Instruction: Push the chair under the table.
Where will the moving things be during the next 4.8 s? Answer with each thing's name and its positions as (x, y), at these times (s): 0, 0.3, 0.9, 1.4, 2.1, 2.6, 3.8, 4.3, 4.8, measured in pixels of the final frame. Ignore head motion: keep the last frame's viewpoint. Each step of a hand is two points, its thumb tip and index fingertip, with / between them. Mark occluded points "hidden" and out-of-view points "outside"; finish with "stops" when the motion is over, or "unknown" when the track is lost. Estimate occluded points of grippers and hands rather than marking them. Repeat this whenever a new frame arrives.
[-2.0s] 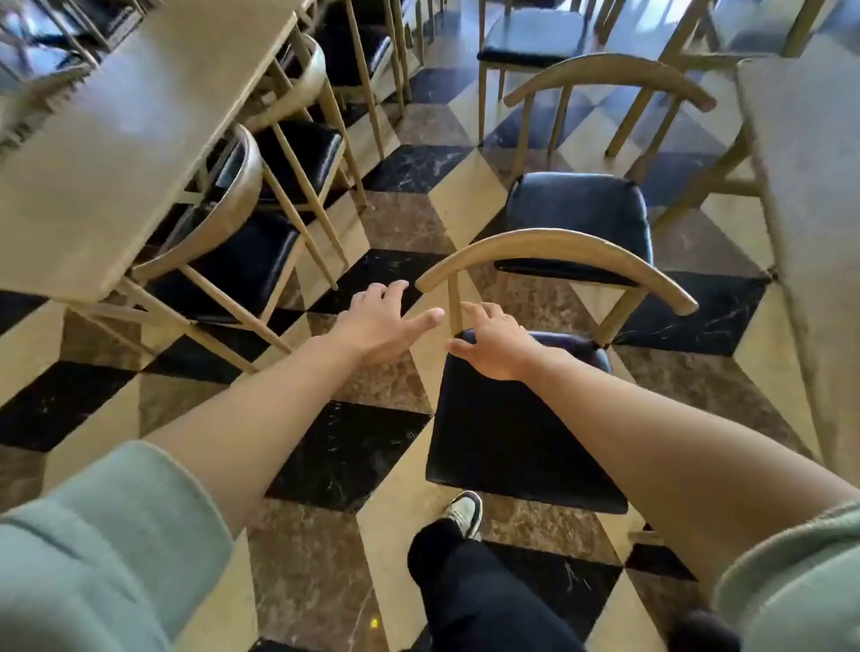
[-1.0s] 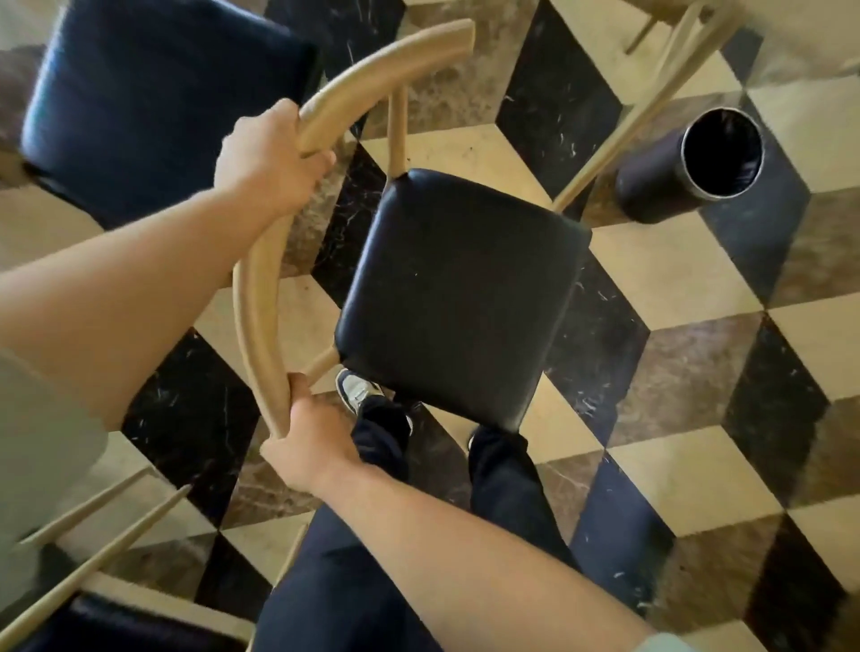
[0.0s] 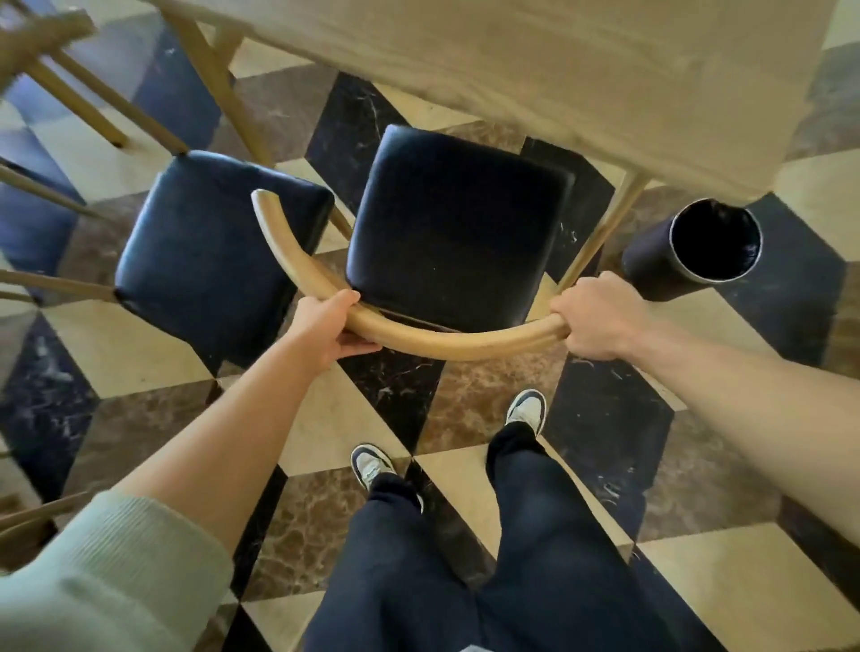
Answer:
wooden chair with black seat: (450, 242) (488, 235) (497, 226) (535, 192) stops
wooden chair with black seat: (215, 255) (215, 255) (215, 255) (215, 255) (183, 235) (207, 204) (253, 111) (192, 84) (140, 62)
left hand: (359, 300)/(339, 300) (443, 271)/(421, 275) (452, 215)/(432, 229) (155, 196)/(182, 217) outside outside (111, 94)/(113, 112) (55, 73)/(62, 92) (27, 75)/(53, 91)
right hand: (566, 333)/(568, 330) (647, 283)/(647, 276) (669, 264)/(663, 248) (316, 207)/(312, 222) outside outside/(5, 242) (237, 140)/(233, 119) (96, 134)/(89, 125) (113, 117)/(112, 102)

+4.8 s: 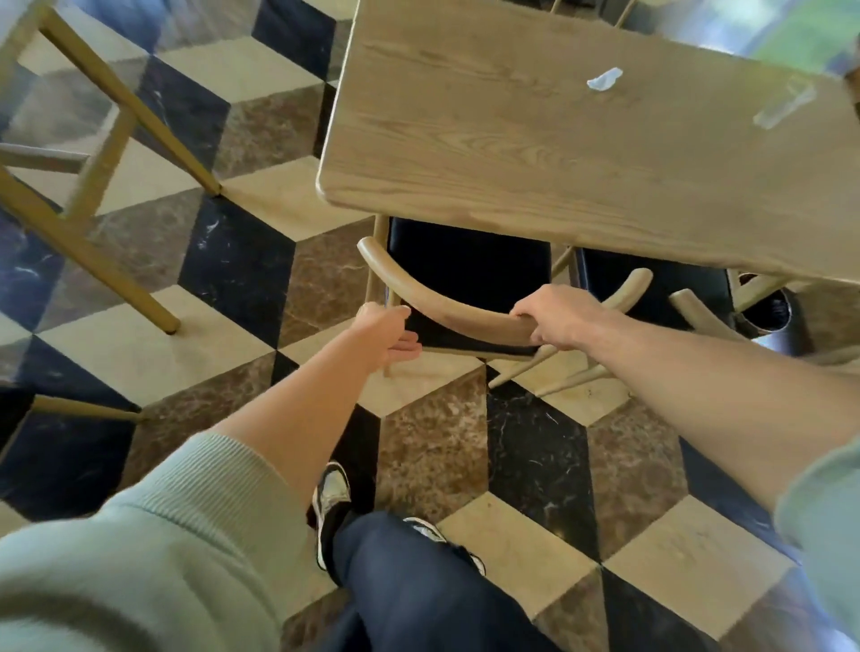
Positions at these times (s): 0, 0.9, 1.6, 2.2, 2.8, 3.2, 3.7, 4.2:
wooden chair with black seat: (464, 276) (367, 269) stops
wooden chair with black seat: (20, 410) (20, 410) (20, 410) (20, 410) outside outside outside outside
left hand: (406, 314)/(406, 321) (185, 335)/(206, 334) outside outside outside outside outside outside
right hand: (533, 338)/(511, 323) (236, 322)/(246, 309) outside outside outside outside outside outside

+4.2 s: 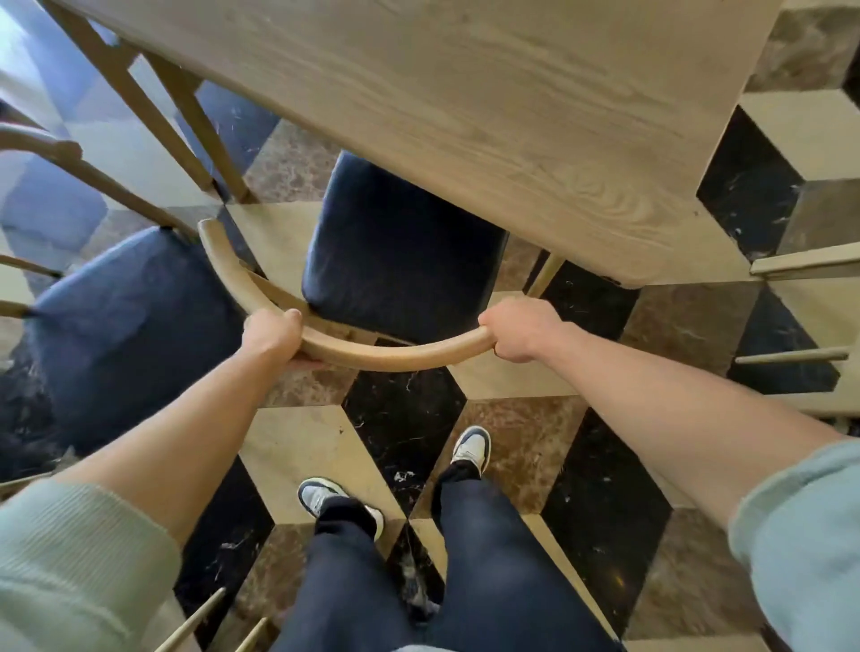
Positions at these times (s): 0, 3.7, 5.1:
wooden chair with black seat: (403, 262) (439, 246) (439, 246)
wooden chair with black seat: (128, 329) (106, 293) (255, 187)
left hand: (296, 318)/(289, 328) outside (39, 163)/(41, 170)
right hand: (495, 345)/(489, 339) outside (257, 232)/(259, 221)

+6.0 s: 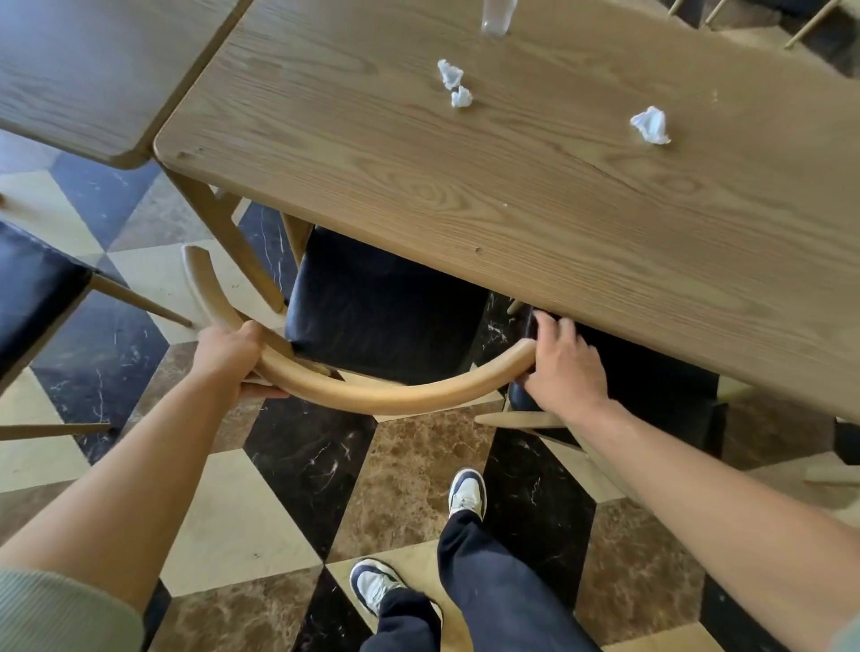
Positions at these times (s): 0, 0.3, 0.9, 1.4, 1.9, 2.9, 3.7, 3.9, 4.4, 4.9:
wooden chair with black seat: (638, 397) (622, 395) (616, 378) (596, 384) (539, 372) hidden hidden hidden hidden hidden
wooden chair with black seat: (383, 316) (391, 320) (367, 320) (356, 314) (117, 189) stops
wooden chair with black seat: (34, 296) (34, 296) (34, 296) (34, 296) (34, 296) (34, 296) (29, 308) outside outside outside
left hand: (257, 331)/(255, 339) (256, 328)/(254, 341) (218, 313)/(228, 341) (213, 305)/(231, 333) (148, 283)/(208, 340) outside outside outside outside outside
right hand: (519, 376)/(538, 314) (564, 432)/(584, 418) (562, 423)/(582, 420) (561, 422)/(578, 423) (408, 440)/(444, 423) outside outside outside outside outside

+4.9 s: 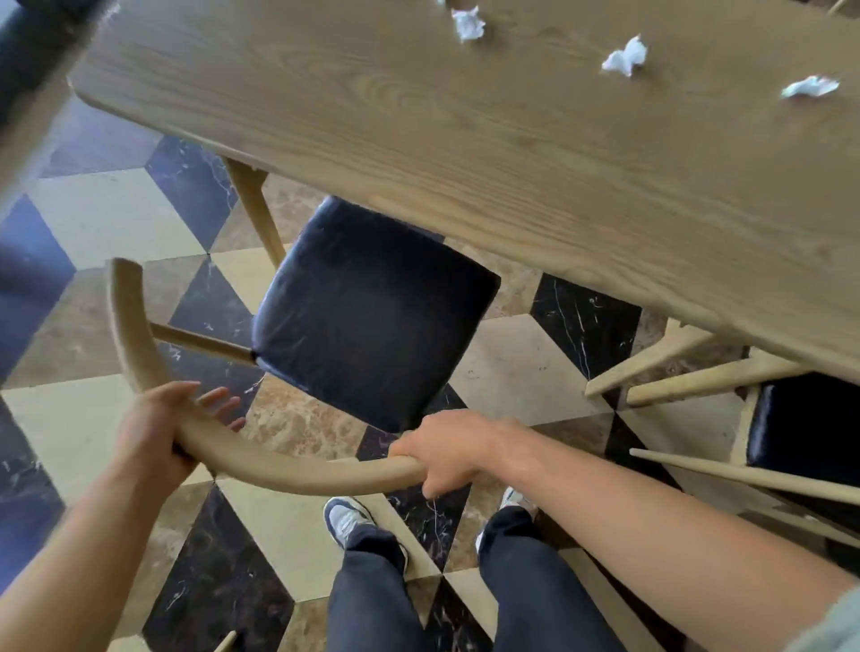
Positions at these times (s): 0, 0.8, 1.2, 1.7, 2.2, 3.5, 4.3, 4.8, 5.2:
wooden chair with black seat: (363, 323) (518, 338) (555, 349) (589, 365) (608, 356) stops
left hand: (205, 392)/(204, 389) (483, 370)/(453, 365) (539, 382)/(506, 389) (594, 400)/(555, 416) (506, 373)/(484, 374) outside outside outside outside
right hand: (429, 487)/(408, 467) (709, 424)/(676, 421) (769, 444)/(693, 431) (814, 459)/(730, 443) (610, 367)/(592, 341) outside outside outside outside

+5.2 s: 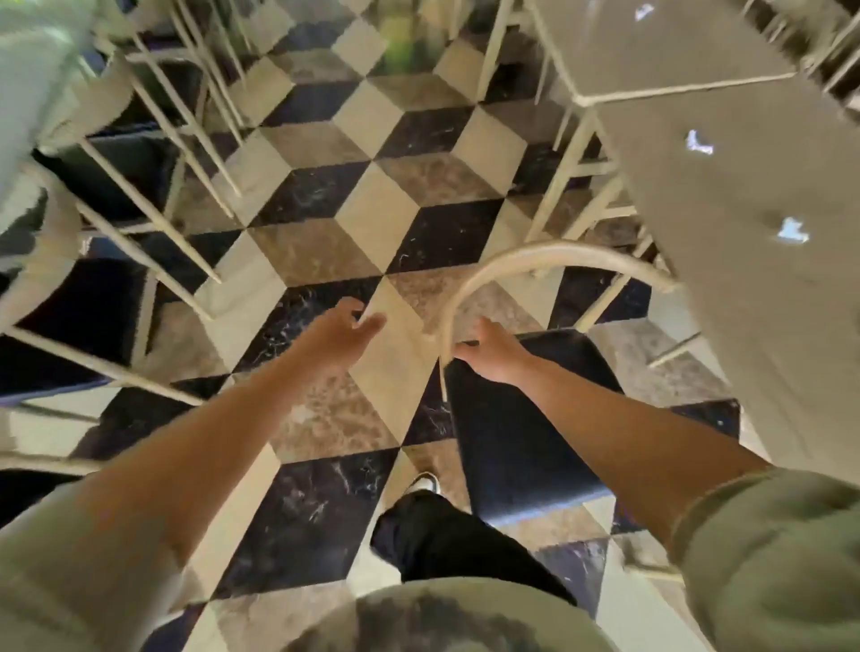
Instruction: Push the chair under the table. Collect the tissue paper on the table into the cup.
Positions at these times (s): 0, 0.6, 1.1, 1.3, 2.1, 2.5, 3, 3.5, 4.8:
wooden chair with black seat: (537, 417) (534, 387) (550, 371) (570, 359) (656, 436) (673, 461) (684, 477) (656, 438) (656, 438)
left hand: (379, 313)/(359, 309) (570, 260)/(560, 247) (567, 253)/(579, 243) (557, 248)/(559, 236) (624, 403)/(610, 377) (648, 433)/(633, 405) (654, 450)/(640, 428) (677, 407)/(631, 412) (809, 236)/(816, 224)
right hand: (445, 346)/(460, 334) (452, 281)/(512, 274) (451, 289)/(513, 267) (464, 312)/(515, 269) (687, 529)/(674, 501) (712, 564)/(694, 537) (718, 592)/(702, 563) (760, 568)/(723, 535) outside

